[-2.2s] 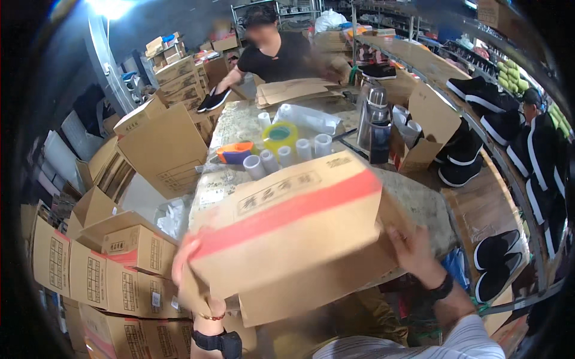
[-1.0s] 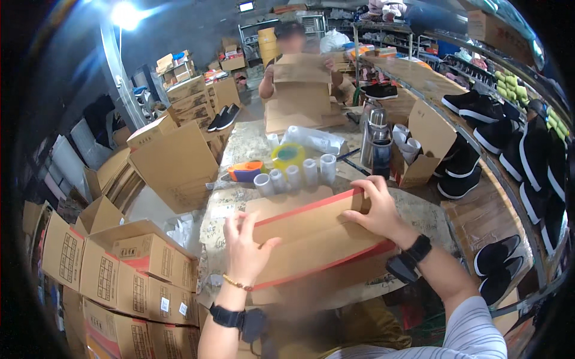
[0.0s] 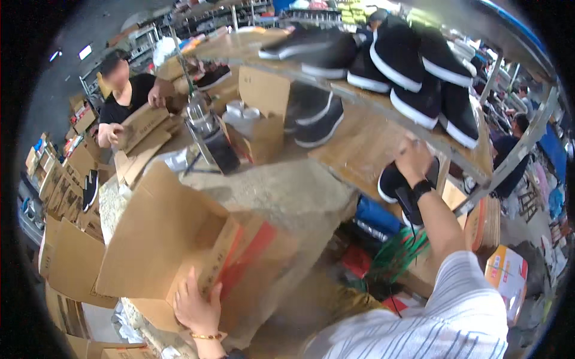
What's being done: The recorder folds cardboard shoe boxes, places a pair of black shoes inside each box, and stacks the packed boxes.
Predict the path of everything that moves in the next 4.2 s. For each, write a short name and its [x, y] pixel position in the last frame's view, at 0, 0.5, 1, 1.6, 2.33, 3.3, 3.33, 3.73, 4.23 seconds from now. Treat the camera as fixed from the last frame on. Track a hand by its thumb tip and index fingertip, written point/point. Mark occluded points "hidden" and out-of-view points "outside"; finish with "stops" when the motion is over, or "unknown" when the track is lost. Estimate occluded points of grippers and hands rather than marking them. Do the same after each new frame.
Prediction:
brown shoe box with red stripe: [184, 256] [177, 267] [177, 267] [182, 260] [185, 266] hidden hidden hidden hidden
black slip-on shoe with white sole edge: [394, 180] [337, 190] [200, 255] [202, 263] hidden hidden hidden hidden hidden
black slip-on shoe with white sole edge: [419, 193] [357, 181] [264, 223] [178, 251] hidden hidden hidden hidden hidden
left hand: [217, 285]/[189, 266] [250, 278]/[233, 258] [197, 288]/[184, 274] [165, 286]/[132, 290] [196, 309]/[161, 271] unknown
right hand: [394, 154]/[403, 147] [369, 165]/[365, 160] [247, 232]/[233, 222] [199, 183]/[195, 180] [224, 243]/[194, 215] outside outside outside outside

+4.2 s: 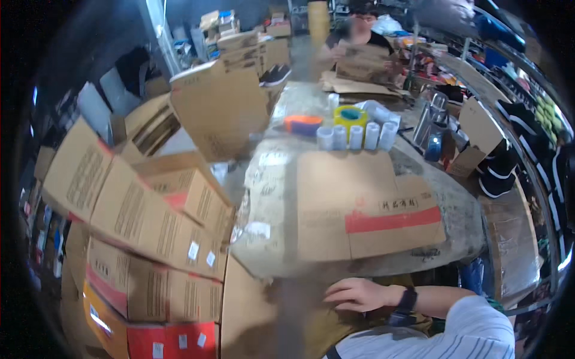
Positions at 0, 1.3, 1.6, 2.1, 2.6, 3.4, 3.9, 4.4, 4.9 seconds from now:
brown shoe box with red stripe: [368, 208] [374, 185] [370, 177] [381, 197] [369, 198] [367, 194] [373, 180] [388, 174] [388, 174]
black slip-on shoe with white sole edge: hidden [505, 165] [505, 165] [505, 165] [505, 165] [489, 180] [467, 217] [421, 171] [380, 212]
black slip-on shoe with white sole edge: hidden hidden hidden hidden hidden [500, 201] [504, 206] [456, 206] [458, 195]
left hand: outside [312, 163]/[307, 157] [338, 176]/[318, 143] [344, 191]/[338, 152] [352, 200]/[348, 175] [353, 202]/[348, 175] [366, 221]/[373, 207] [404, 198]/[411, 174] [370, 200]/[377, 191]
right hand: [342, 307]/[329, 299] [458, 180]/[459, 155] [403, 172]/[400, 165] [420, 181]/[425, 152] [479, 165]/[481, 161] [508, 166]/[509, 168] [485, 228]/[477, 214] [451, 219]/[443, 203] [456, 193]/[451, 180]

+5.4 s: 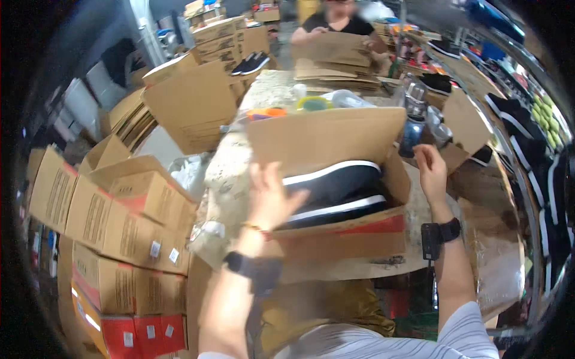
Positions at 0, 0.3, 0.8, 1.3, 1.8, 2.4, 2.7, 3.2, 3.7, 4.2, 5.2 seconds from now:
brown shoe box with red stripe: [332, 188] [339, 200] [334, 197] [327, 214] hidden hidden hidden hidden hidden hidden hidden
brown shoe box with red stripe: [346, 247] [346, 247] [346, 247] [346, 247] [346, 247] [346, 247] [323, 208] [317, 209] [332, 184] [329, 197] [350, 201]
black slip-on shoe with white sole edge: hidden hidden hidden hidden hidden hidden [491, 206] [491, 206] [491, 206] [491, 206] [476, 211]
left hand: [292, 192]/[274, 159] [258, 198]/[265, 185] [314, 234]/[317, 182] [301, 253]/[242, 231] unknown
right hand: [410, 158]/[409, 153] [400, 172]/[403, 153] [381, 220]/[358, 175] [409, 213]/[391, 201] [334, 245]/[315, 214] [384, 241]/[385, 233] [378, 258]/[399, 230] [398, 241]/[402, 220] [352, 188]/[346, 177] [374, 177]/[383, 146] [482, 210]/[487, 208]

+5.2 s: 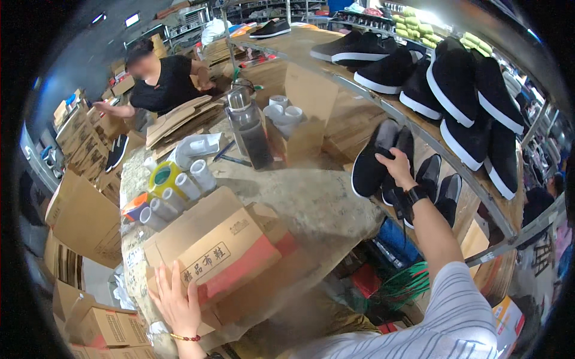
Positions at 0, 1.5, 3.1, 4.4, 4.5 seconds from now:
brown shoe box with red stripe: [216, 256] [194, 240] outside hidden hidden
brown shoe box with red stripe: [270, 265] [270, 265] [270, 265] [270, 265] [238, 253]
black slip-on shoe with white sole edge: [373, 162] [216, 261] hidden hidden hidden
black slip-on shoe with white sole edge: [399, 166] [196, 244] hidden hidden hidden
left hand: [191, 285]/[174, 263] [163, 275]/[136, 268] outside [193, 330]/[172, 323] [191, 332]/[169, 324]
right hand: [378, 156]/[385, 150] [245, 191]/[246, 181] [248, 339]/[218, 323] [300, 276]/[294, 235] [299, 278]/[292, 236]

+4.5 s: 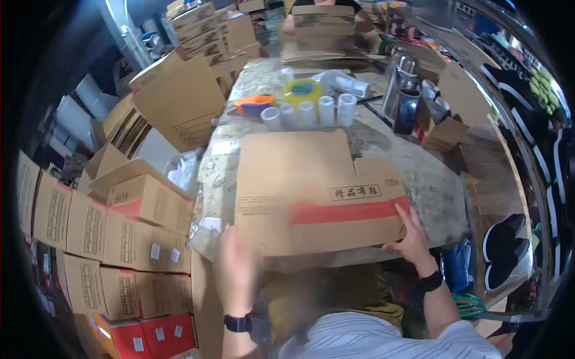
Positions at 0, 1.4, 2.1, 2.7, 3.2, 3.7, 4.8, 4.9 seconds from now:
brown shoe box with red stripe: [319, 196] [325, 181] [337, 194] [337, 195] [327, 162] [319, 175] [331, 179] [328, 181]
black slip-on shoe with white sole edge: hidden [496, 182] [496, 182] [487, 180] [425, 198] [361, 196] hidden hidden
black slip-on shoe with white sole edge: hidden [502, 205] [502, 205] [494, 205] [478, 201] [388, 138] hidden hidden
left hand: [253, 243]/[232, 224] [270, 178]/[253, 151] [255, 195]/[255, 162] [296, 213]/[302, 182] [338, 232]/[341, 207] [327, 208]/[338, 196] [299, 218]/[306, 170] [298, 220]/[306, 174]
right hand: [387, 245]/[405, 204] [377, 158]/[383, 125] [407, 175]/[415, 141] [499, 179]/[494, 184] [452, 212]/[436, 201] [401, 172]/[406, 153] [375, 196]/[356, 152] [373, 198]/[354, 157]

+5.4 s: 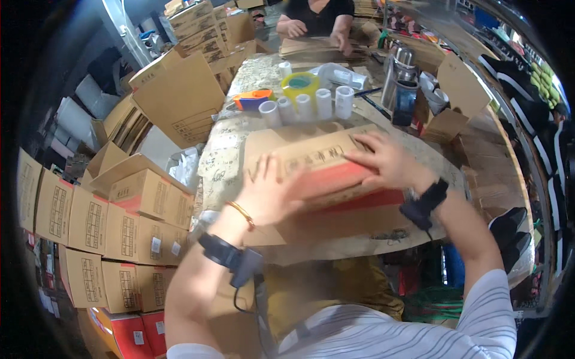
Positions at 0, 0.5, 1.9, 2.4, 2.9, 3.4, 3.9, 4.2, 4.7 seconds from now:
brown shoe box with red stripe: [319, 171] [274, 178] [119, 180] [119, 180] [119, 180] [119, 180] [119, 180] hidden hidden
brown shoe box with red stripe: [337, 215] [337, 215] [337, 215] [318, 192] [310, 165] [323, 158] [324, 186] [322, 176] [332, 184]
left hand: [293, 209]/[299, 166] [300, 234]/[257, 216] [255, 231]/[240, 211] [247, 239]/[230, 214] [234, 151]/[245, 141] [285, 172]/[259, 132] [277, 187]/[262, 151] [274, 184]/[273, 156] [291, 189]/[290, 165]
right hand: [364, 185]/[349, 156] [371, 177]/[349, 172] [376, 201]/[379, 181] [379, 235]/[394, 198] [387, 164]/[375, 139] [405, 120]/[405, 112] [368, 161]/[385, 131] [409, 185]/[414, 166] [506, 233]/[507, 235]

